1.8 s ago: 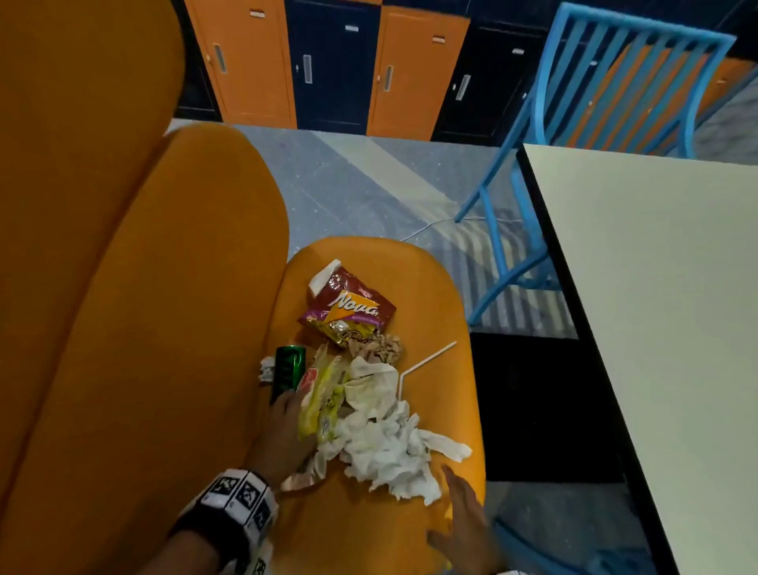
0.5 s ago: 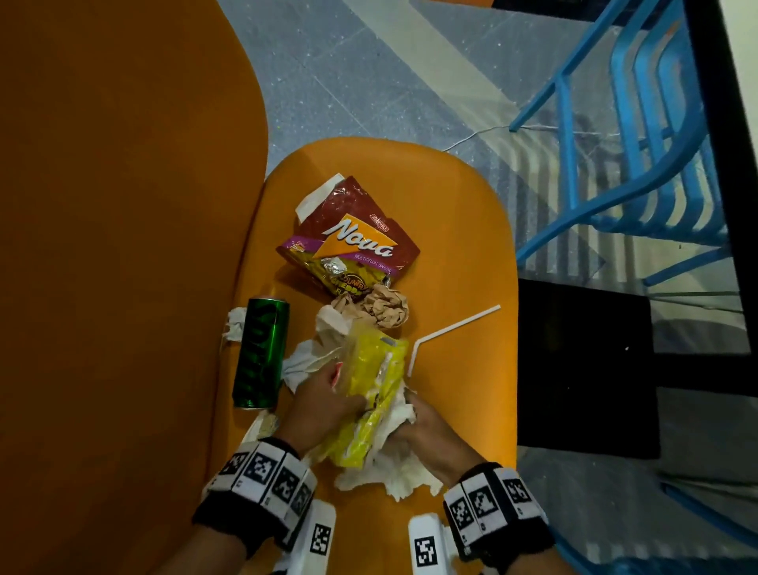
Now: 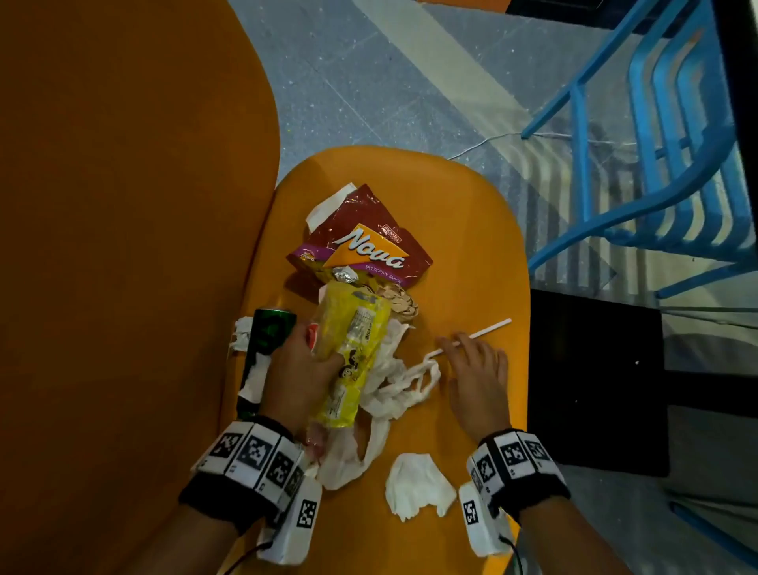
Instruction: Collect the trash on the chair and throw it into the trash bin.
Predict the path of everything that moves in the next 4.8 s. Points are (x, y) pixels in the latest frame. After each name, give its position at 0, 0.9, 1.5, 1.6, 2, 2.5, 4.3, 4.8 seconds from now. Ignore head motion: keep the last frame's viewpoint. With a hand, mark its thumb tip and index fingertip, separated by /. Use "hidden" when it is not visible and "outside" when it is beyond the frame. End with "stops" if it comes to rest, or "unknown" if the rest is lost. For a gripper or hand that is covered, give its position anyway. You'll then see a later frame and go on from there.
yellow wrapper with white tissues: (349, 356) (389, 394) (380, 409) (376, 414) (387, 416) (364, 469) outside outside
white bent straw: (471, 337) hidden hidden hidden hidden outside hidden hidden
left hand: (343, 352)/(328, 323) (410, 388)/(371, 357) (399, 405)/(370, 377) (400, 416)/(368, 378) (414, 424)/(394, 378) (387, 470)/(362, 428) outside outside
right hand: (455, 380)/(442, 344) (408, 356)/(414, 358) (418, 374)/(378, 373) (417, 385)/(375, 381) (412, 430)/(418, 377) (372, 468)/(397, 439) outside outside

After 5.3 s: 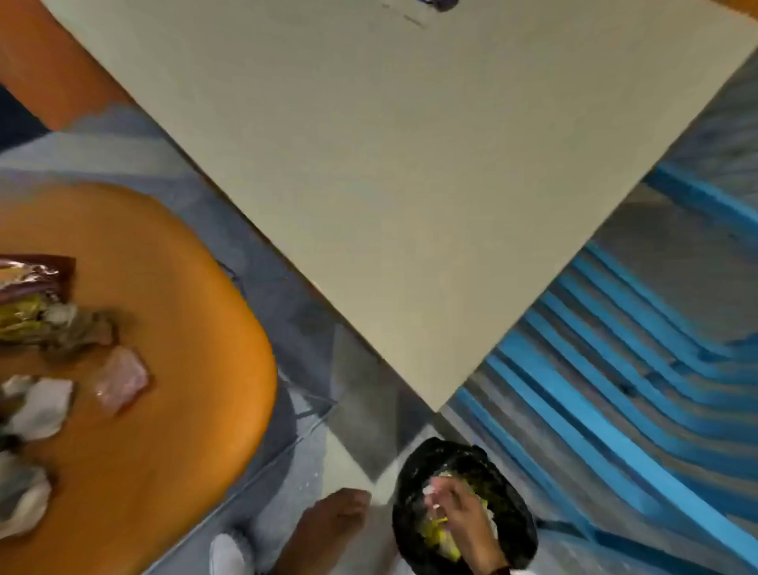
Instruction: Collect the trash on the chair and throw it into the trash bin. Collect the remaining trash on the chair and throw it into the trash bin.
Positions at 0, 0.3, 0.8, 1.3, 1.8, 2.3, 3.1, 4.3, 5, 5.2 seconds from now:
red Nova snack bag: (30, 294) (30, 294) (30, 294) (30, 294) (30, 294) (30, 294) (30, 294) (97, 303) (81, 357) (82, 360)
crumpled brown paper: (83, 332) (83, 332) (83, 332) (83, 332) (83, 332) (78, 321) (42, 317) (105, 301) (78, 312) (83, 315)
pink plastic wrapper: (121, 379) (121, 379) (121, 379) (132, 405) (52, 367) (80, 349) (35, 347) (88, 341) (69, 352) (75, 354)
crushed paper cup: (20, 496) (20, 496) (25, 486) (42, 419) (93, 405) (35, 365) (2, 343) (62, 308) (35, 326) (41, 330)
white tissue piece: (41, 408) (41, 408) (41, 408) (6, 392) (47, 389) hidden hidden hidden hidden hidden
left hand: (379, 499)/(385, 505) (76, 460)/(89, 434) (16, 481)/outside (8, 409)/(20, 390) (58, 400)/(25, 391) outside outside/(0, 330) (34, 315)/(11, 307) (18, 352)/(1, 342) outside/(24, 346)
right hand: (432, 490)/(423, 486) (261, 407)/(246, 409) (78, 399)/(64, 380) (135, 410)/(118, 389) (19, 331)/(27, 326) (44, 320)/(31, 290) outside/(3, 316) (53, 305)/(68, 285) (6, 330)/(40, 316) (26, 334)/(35, 315)

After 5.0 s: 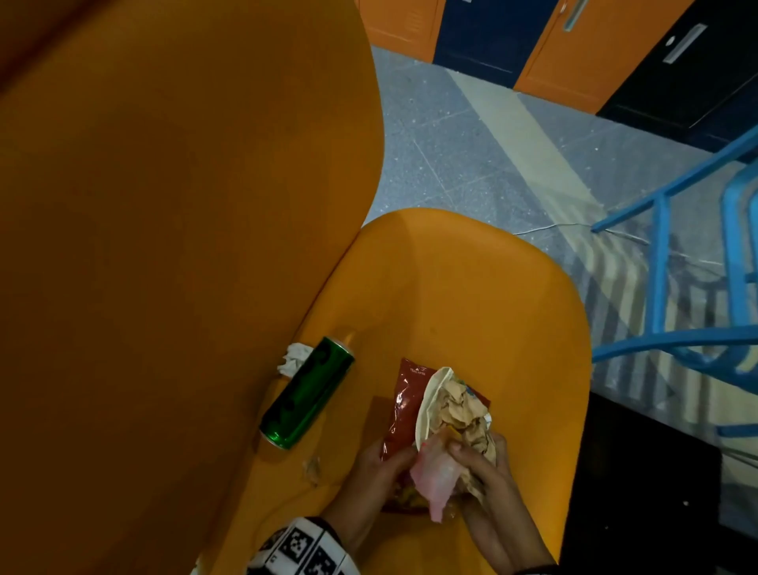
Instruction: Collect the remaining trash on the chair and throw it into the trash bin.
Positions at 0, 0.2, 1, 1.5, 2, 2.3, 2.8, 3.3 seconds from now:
red Nova snack bag: (415, 427) (411, 429) (431, 470) (452, 490) (455, 524) (444, 565) outside outside
crumpled brown paper: (462, 417) (460, 419) (490, 456) (515, 478) (516, 514) (514, 559) outside outside
pink plastic wrapper: (436, 475) (434, 476) (456, 513) (480, 541) outside outside outside outside
crushed paper cup: (434, 401) (430, 405) (458, 438) (486, 462) (492, 496) (490, 551) outside outside
green Sprite can: (307, 392) (307, 392) (325, 382) (319, 500) (317, 525) (312, 546) outside outside
left hand: (420, 450)/(426, 443) (431, 448)/(425, 444) (344, 399)/(318, 353) (351, 513)/(326, 429) (349, 536)/(315, 467) (346, 556)/(321, 486) outside outside
right hand: (443, 449)/(455, 424) (440, 444)/(457, 430) (464, 487)/(491, 465) (494, 524)/(514, 491) (493, 547)/(530, 538) outside outside outside

